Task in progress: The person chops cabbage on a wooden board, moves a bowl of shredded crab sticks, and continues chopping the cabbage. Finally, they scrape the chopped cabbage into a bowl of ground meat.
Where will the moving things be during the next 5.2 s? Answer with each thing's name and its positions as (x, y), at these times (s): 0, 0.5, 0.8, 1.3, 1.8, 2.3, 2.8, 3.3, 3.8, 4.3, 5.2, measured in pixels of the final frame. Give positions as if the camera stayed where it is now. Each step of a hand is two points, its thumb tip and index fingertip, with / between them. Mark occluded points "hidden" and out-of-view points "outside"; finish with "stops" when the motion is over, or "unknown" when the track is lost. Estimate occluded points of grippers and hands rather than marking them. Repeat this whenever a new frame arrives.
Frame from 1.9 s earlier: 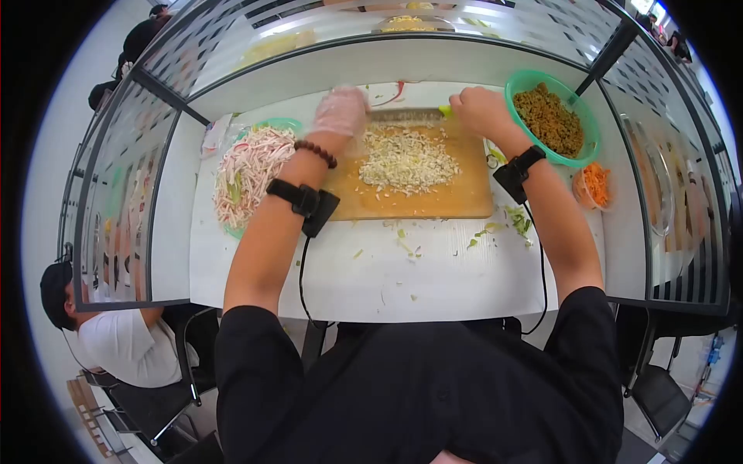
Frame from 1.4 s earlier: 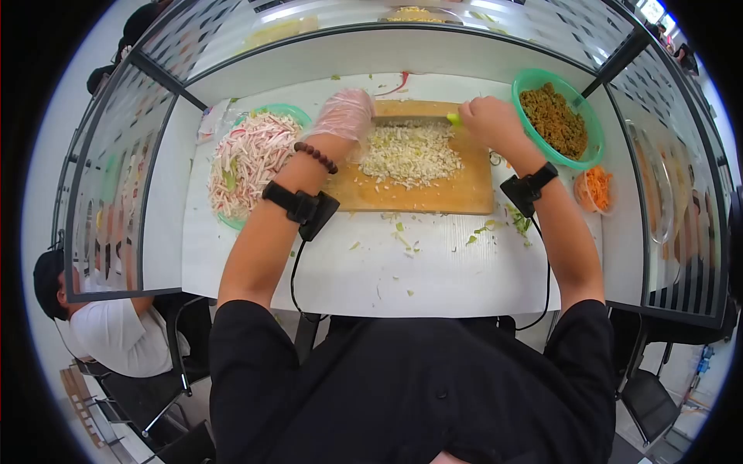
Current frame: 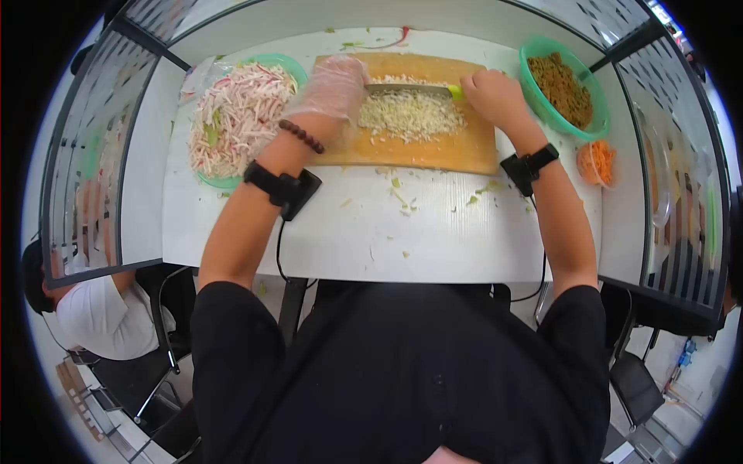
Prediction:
kitchen knife with green handle: (427, 89) (430, 93) (430, 97) (430, 103) (433, 108) (438, 119) (433, 127) (442, 161) (447, 110) (443, 106) (450, 127)
left hand: (359, 97)/(357, 90) (362, 89)/(361, 83) (362, 108)/(361, 101) (362, 100)/(358, 95) (366, 103)/(366, 100) (369, 117)/(366, 112) (367, 122)/(364, 118) (367, 162)/(377, 161) (380, 102)/(380, 100) (374, 92)/(374, 90) (293, 214)/(295, 203)
right hand: (466, 83)/(477, 95) (470, 76)/(480, 87) (469, 99)/(481, 110) (475, 90)/(486, 106) (478, 97)/(487, 112) (488, 103)/(494, 120) (480, 114)/(491, 130) (482, 150)/(496, 171) (492, 105)/(500, 118) (483, 102)/(499, 126) (459, 169)/(451, 179)

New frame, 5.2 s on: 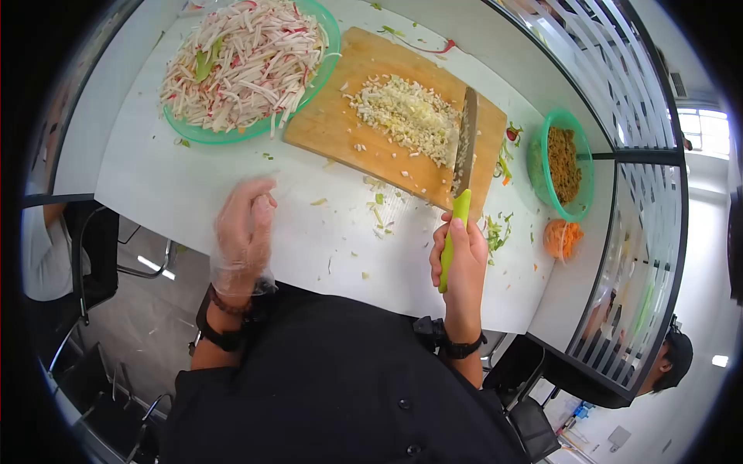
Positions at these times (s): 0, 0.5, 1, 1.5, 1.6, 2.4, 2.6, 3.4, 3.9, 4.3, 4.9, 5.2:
kitchen knife with green handle: (464, 169) (444, 158) (441, 145) (424, 138) (421, 135) (395, 122) (392, 121) (375, 113) (352, 131) (412, 136) (434, 141) (441, 136)
pile of chopped cabbage: (409, 116) (409, 116) (409, 116) (409, 116) (409, 116) (409, 116) (409, 116) (409, 116) (409, 116) (434, 127) stops
left hand: (263, 201)/(269, 187) (266, 194)/(273, 183) (264, 196)/(268, 183) (265, 194)/(271, 181) (265, 195)/(270, 182) (269, 189)/(272, 178) (269, 191)/(272, 180) (272, 193)/(275, 182) (273, 190)/(278, 178) (273, 189)/(278, 181) (276, 186)/(281, 180) (275, 192)/(280, 185)
right hand: (457, 215)/(441, 219) (442, 205)/(428, 218) (438, 194)/(425, 211) (422, 185)/(412, 206) (421, 184)/(410, 205) (399, 175)/(391, 196) (391, 173)/(386, 195) (370, 167)/(366, 188) (354, 178)/(348, 198) (416, 190)/(402, 201) (430, 213)/(447, 189) (429, 196)/(441, 199)

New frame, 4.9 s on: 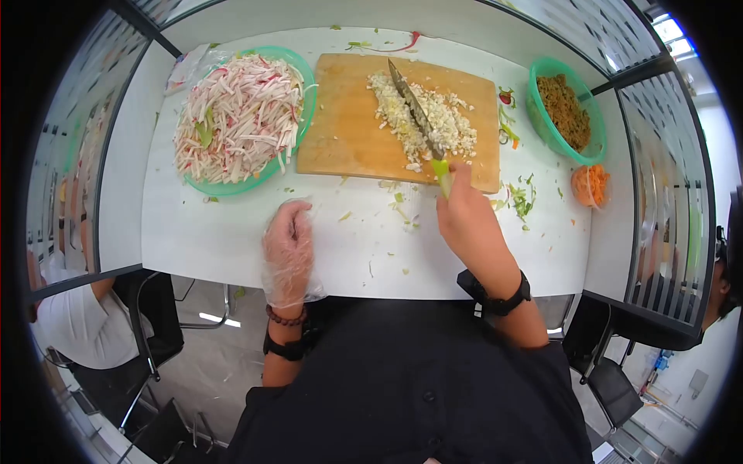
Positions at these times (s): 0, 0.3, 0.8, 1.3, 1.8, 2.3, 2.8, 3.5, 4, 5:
kitchen knife with green handle: (426, 130) (429, 124) (441, 135) (457, 135) (464, 146) (478, 142) (480, 148) (445, 135) (437, 146) (450, 157)
pile of chopped cabbage: (424, 119) (424, 119) (424, 119) (424, 119) (424, 119) (424, 119) (424, 119) (408, 112) stops
right hand: (445, 196)/(454, 170) (437, 181)/(451, 181) (446, 191)/(457, 196) (456, 195)/(467, 201) (463, 199)/(473, 206) (472, 198)/(480, 206) (481, 204)/(489, 203) (444, 204)/(469, 159) (448, 208)/(457, 168) (458, 222)/(468, 181)

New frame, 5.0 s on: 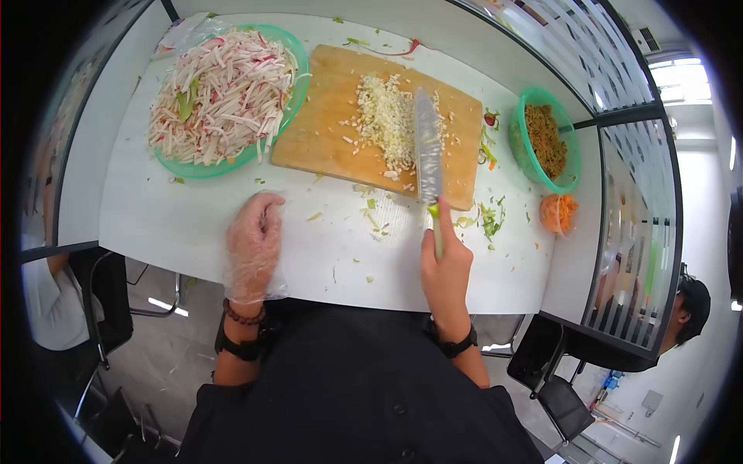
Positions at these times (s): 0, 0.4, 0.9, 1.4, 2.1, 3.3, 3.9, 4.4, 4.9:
kitchen knife with green handle: (431, 171) (407, 146) (383, 148) (380, 157) (410, 148) (379, 150) (395, 156) (420, 154) (428, 166)
right hand: (429, 236)/(446, 197) (407, 214)/(421, 173) (395, 210)/(405, 166) (394, 219)/(401, 175) (410, 196)/(405, 187) (385, 196)/(373, 217) (398, 203)/(388, 225) (416, 205)/(403, 228) (425, 207)/(413, 230)

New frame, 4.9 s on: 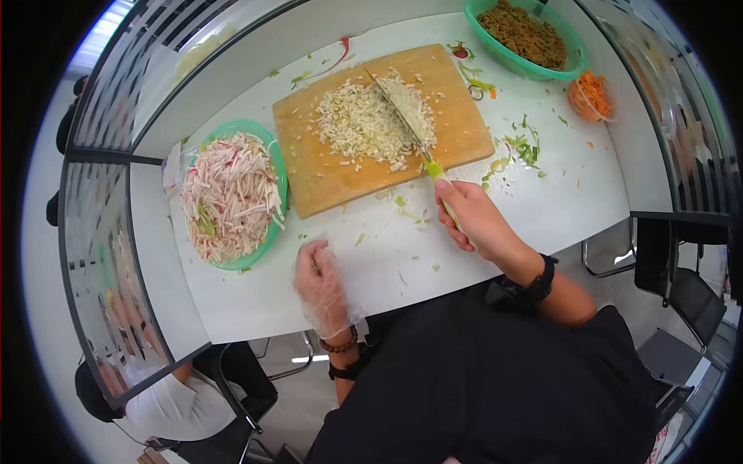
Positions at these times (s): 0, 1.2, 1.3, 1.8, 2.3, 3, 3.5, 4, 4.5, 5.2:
kitchen knife with green handle: (418, 142) (472, 104) (469, 101) (402, 126) (397, 114) (431, 150) (398, 117) (398, 108) (404, 128) (407, 118)
pile of chopped cabbage: (373, 119) (373, 119) (373, 119) (355, 128) (343, 134) (343, 134) (347, 129) (364, 123) stops
left hand: (321, 254)/(324, 246) (317, 252)/(318, 246) (317, 251)/(317, 246) (318, 253)/(318, 245) (319, 253)/(318, 245) (318, 252)/(315, 244) (310, 252)/(312, 241) (332, 160)/(323, 140) (230, 70)/(259, 45) (290, 101)/(297, 97)
right hand: (439, 180)/(443, 207) (489, 160)/(492, 132) (485, 157)/(488, 130) (429, 182)/(431, 154) (449, 168)/(449, 148) (469, 149)/(487, 136) (446, 121)/(480, 116) (444, 128)/(475, 136) (441, 153)/(457, 151) (437, 156)/(452, 157)

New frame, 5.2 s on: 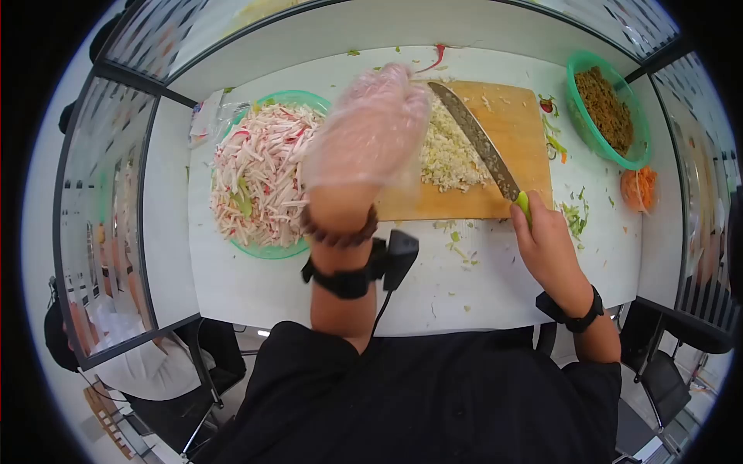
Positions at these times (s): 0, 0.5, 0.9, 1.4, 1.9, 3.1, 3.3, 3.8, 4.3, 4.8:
kitchen knife with green handle: (495, 161) (504, 157) (491, 176) (496, 173) (470, 179) (456, 172) (473, 160) (455, 171) (457, 177) (471, 155)
left hand: (431, 115)/(430, 109) (409, 124)/(414, 111) (420, 144)/(410, 109) (420, 148)/(401, 115) (405, 149)/(388, 113) (407, 150)/(373, 115) (411, 149)/(377, 114) (410, 148)/(377, 114) (416, 147)/(378, 117) (434, 154)/(389, 117)
right hand: (512, 210)/(523, 215) (516, 211)/(525, 215) (510, 221)/(520, 222) (510, 225)/(520, 226) (482, 219)/(494, 215) (472, 218)/(485, 219) (488, 198)/(499, 202) (473, 214)/(484, 214) (474, 216)/(487, 217) (484, 203)/(497, 206)

